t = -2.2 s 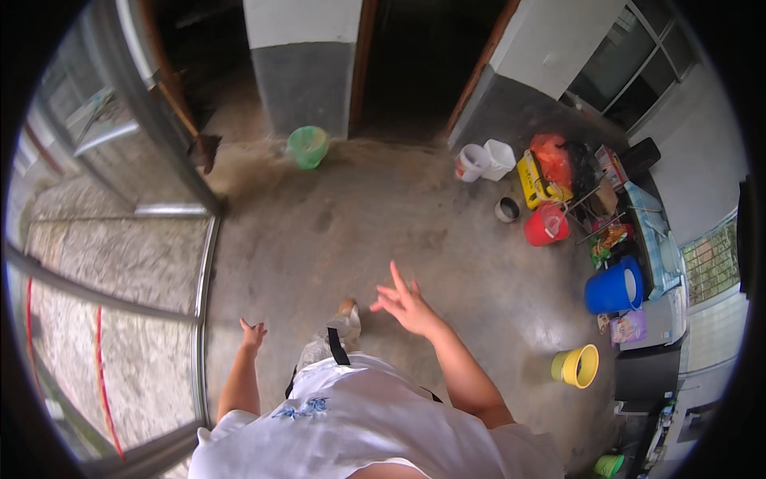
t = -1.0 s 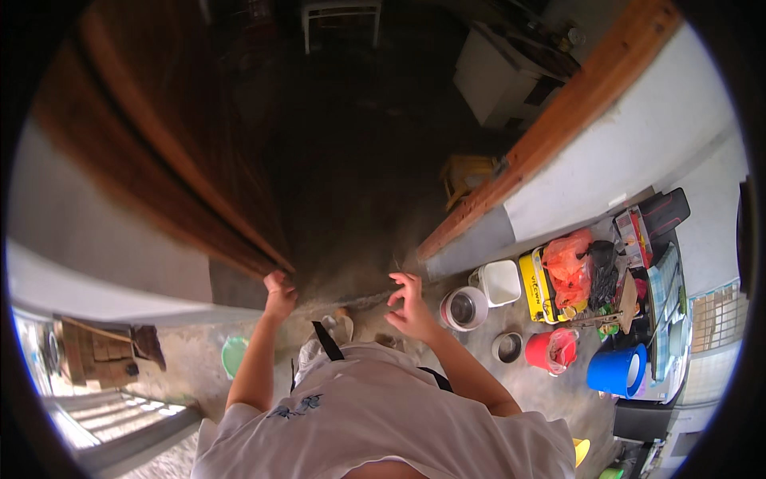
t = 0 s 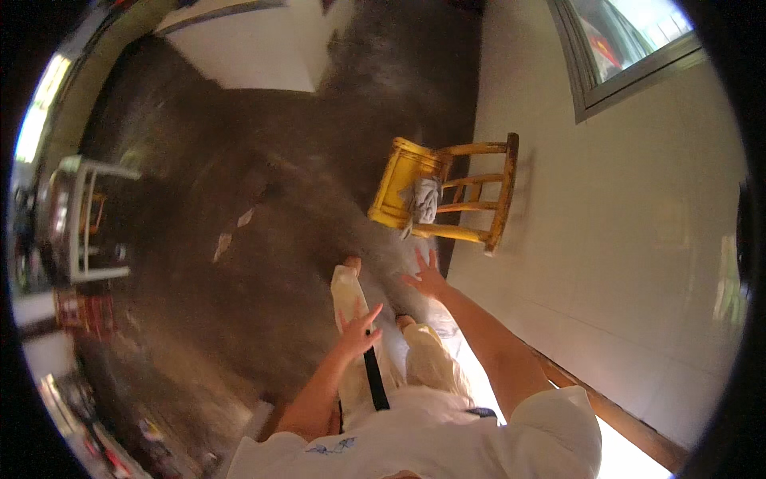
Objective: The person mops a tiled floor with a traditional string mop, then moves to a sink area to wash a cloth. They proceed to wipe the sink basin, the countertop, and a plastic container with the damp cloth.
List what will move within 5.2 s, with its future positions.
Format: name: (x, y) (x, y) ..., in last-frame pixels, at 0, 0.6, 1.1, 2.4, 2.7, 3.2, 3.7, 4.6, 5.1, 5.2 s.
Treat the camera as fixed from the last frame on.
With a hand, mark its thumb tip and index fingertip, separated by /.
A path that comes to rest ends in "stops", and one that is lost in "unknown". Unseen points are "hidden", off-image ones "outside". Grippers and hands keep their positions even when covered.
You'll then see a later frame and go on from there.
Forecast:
grey-brown cloth: (425, 201) (414, 187) (423, 372) (631, 420) (661, 382) (688, 352) (706, 296) (717, 241) (716, 206) (716, 202)
left hand: (380, 332)/(380, 309) (332, 290)/(335, 274) (402, 348)/(397, 336) (628, 414)/(631, 405) (659, 375)/(661, 364) (678, 346)/(674, 340) (700, 287)/(697, 296) (716, 236)/(713, 233) (715, 201)/(713, 198) (716, 198)/(713, 193)
right hand: (402, 277)/(410, 256) (398, 209)/(405, 210) (421, 369)/(416, 365) (617, 423)/(611, 409) (652, 385)/(647, 376) (685, 353)/(684, 350) (707, 296)/(703, 296) (714, 241)/(712, 239) (713, 204)/(710, 203) (714, 201)/(711, 200)

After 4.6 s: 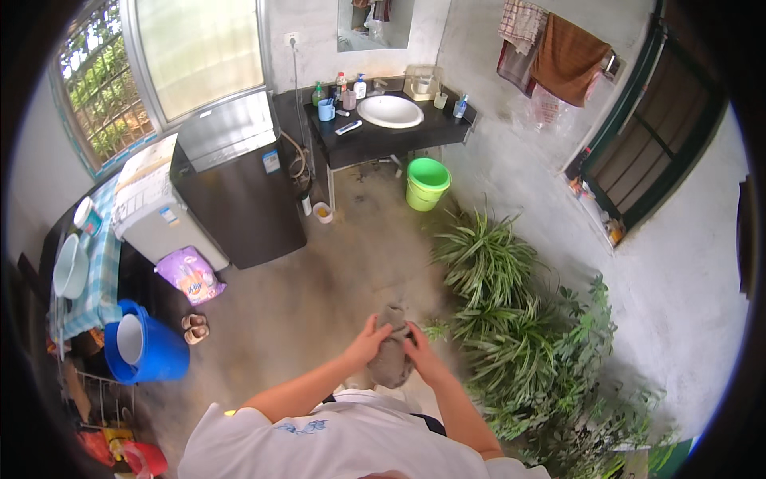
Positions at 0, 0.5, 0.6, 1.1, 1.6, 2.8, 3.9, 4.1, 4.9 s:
grey-brown cloth: (390, 350) (387, 202) (394, 184) (392, 120) (383, 112) (387, 129) (388, 122) (387, 123) (389, 132)
left hand: (386, 325)/(382, 315) (388, 174)/(387, 175) (397, 158)/(390, 156) (390, 118)/(378, 120) (383, 110)/(371, 115) (390, 137)/(382, 132) (381, 111)/(380, 111) (378, 114)/(377, 112) (385, 134)/(380, 129)
right hand: (402, 341)/(407, 323) (394, 188)/(389, 196) (404, 171)/(401, 176) (399, 129)/(399, 131) (387, 143)/(389, 137) (385, 92)/(378, 87) (392, 123)/(389, 118) (392, 126)/(389, 121) (392, 132)/(388, 126)

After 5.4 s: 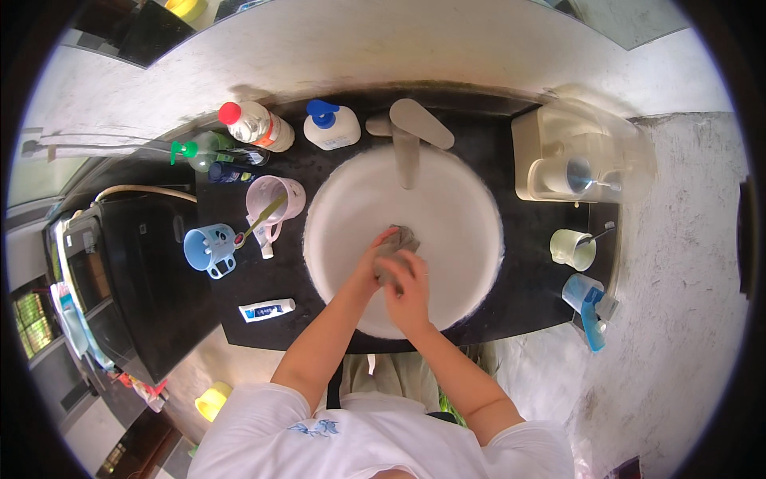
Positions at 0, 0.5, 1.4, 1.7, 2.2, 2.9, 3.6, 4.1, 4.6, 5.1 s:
grey-brown cloth: (396, 249) (400, 251) (395, 228) (411, 224) (396, 251) (395, 235) (393, 239) (399, 239) (393, 238) (395, 228)
left hand: (382, 233)/(400, 235) (389, 235)/(405, 240) (391, 258)/(392, 225) (396, 258)/(405, 228) (383, 228)/(404, 230) (380, 250)/(368, 234) (368, 222)/(385, 221) (370, 229)/(386, 228) (381, 262)/(376, 235) (393, 255)/(394, 233)
right hand: (384, 283)/(385, 257) (386, 253)/(396, 245) (397, 252)/(396, 230) (405, 250)/(413, 231) (367, 279)/(368, 274) (399, 246)/(407, 228) (382, 261)/(377, 247) (359, 246)/(363, 249) (409, 241)/(423, 225) (399, 240)/(409, 219)

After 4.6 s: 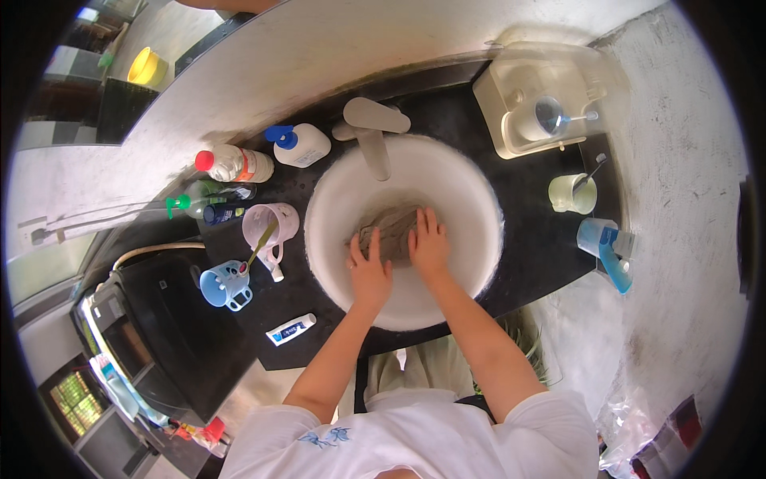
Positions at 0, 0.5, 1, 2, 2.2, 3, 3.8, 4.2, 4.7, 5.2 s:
grey-brown cloth: (393, 234) (395, 224) (400, 236) (399, 259) (391, 233) (407, 245) (403, 232) (396, 234) (402, 251) (412, 224)
left hand: (387, 259)/(374, 235) (401, 249)/(396, 228) (371, 225)/(385, 223) (387, 237)/(386, 236) (388, 257)/(363, 239) (383, 245)/(383, 237) (396, 254)/(392, 224) (387, 227)/(393, 219) (393, 228)/(412, 235) (390, 225)/(391, 221)
right hand: (410, 232)/(419, 213) (401, 234)/(406, 211) (380, 267)/(367, 263) (406, 233)/(398, 232) (419, 233)/(416, 211) (433, 227)/(440, 213) (410, 233)/(406, 211) (394, 237)/(397, 228) (389, 260)/(397, 236) (432, 171)/(409, 201)

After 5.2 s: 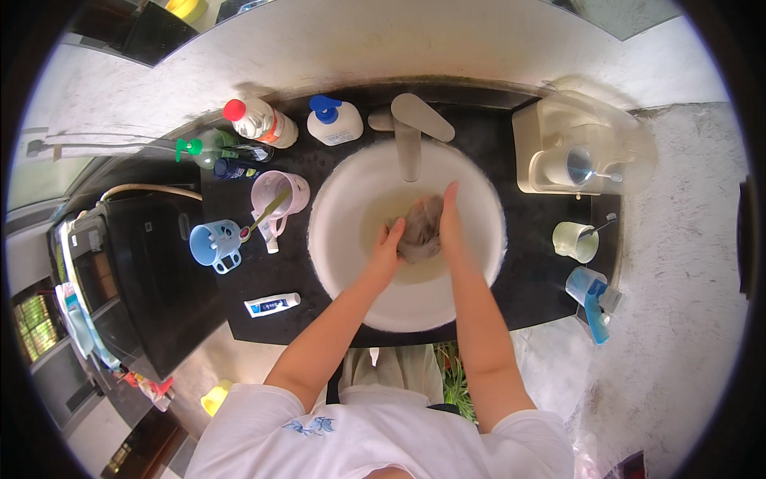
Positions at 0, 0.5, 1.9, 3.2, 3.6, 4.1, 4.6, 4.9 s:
grey-brown cloth: (420, 229) (412, 214) (400, 250) (408, 232) (409, 266) (420, 270) (422, 270) (429, 268)
left hand: (399, 224)/(398, 219) (394, 243)/(379, 219) (390, 227)/(410, 234) (406, 247)/(405, 222) (407, 224)/(419, 234) (408, 254)/(427, 254) (405, 260)/(434, 257) (452, 266)/(451, 258)
right hand: (455, 183)/(423, 206) (442, 148)/(433, 160) (381, 266)/(400, 239) (422, 249)/(412, 225) (417, 291)/(405, 269) (437, 236)/(423, 221) (410, 239)/(407, 228) (402, 239)/(404, 234)

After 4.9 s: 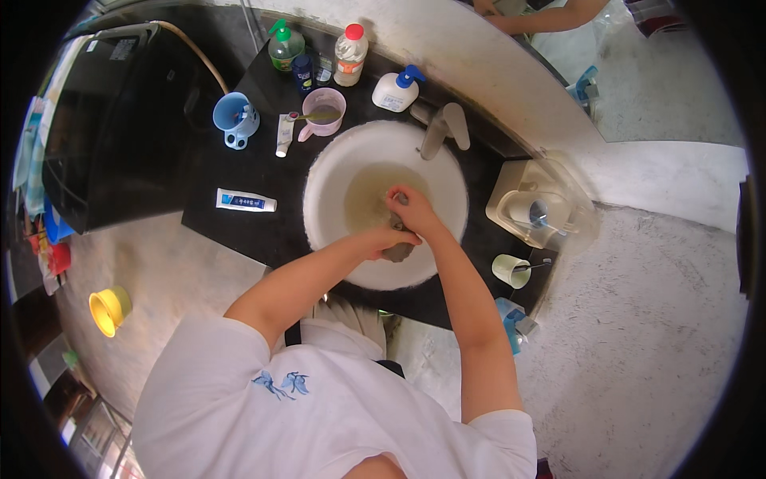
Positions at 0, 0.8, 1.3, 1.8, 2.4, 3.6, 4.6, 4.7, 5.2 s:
grey-brown cloth: (399, 234) (405, 244) (407, 247) (368, 233) (333, 220) (415, 261) (451, 300) (447, 297) (438, 286)
left hand: (419, 238)/(417, 235) (405, 231)/(423, 250) (420, 259)/(420, 252) (379, 260)/(370, 234) (337, 241)/(333, 232) (408, 228)/(412, 228) (479, 276)/(482, 248) (503, 269)/(500, 241) (507, 262)/(508, 255)
right hand: (389, 201)/(391, 199) (429, 224)/(406, 201) (421, 192)/(420, 216) (372, 213)/(372, 226) (362, 221)/(374, 216) (401, 322)/(410, 309) (439, 300)/(461, 311) (443, 281)/(460, 299) (414, 285)/(438, 274)

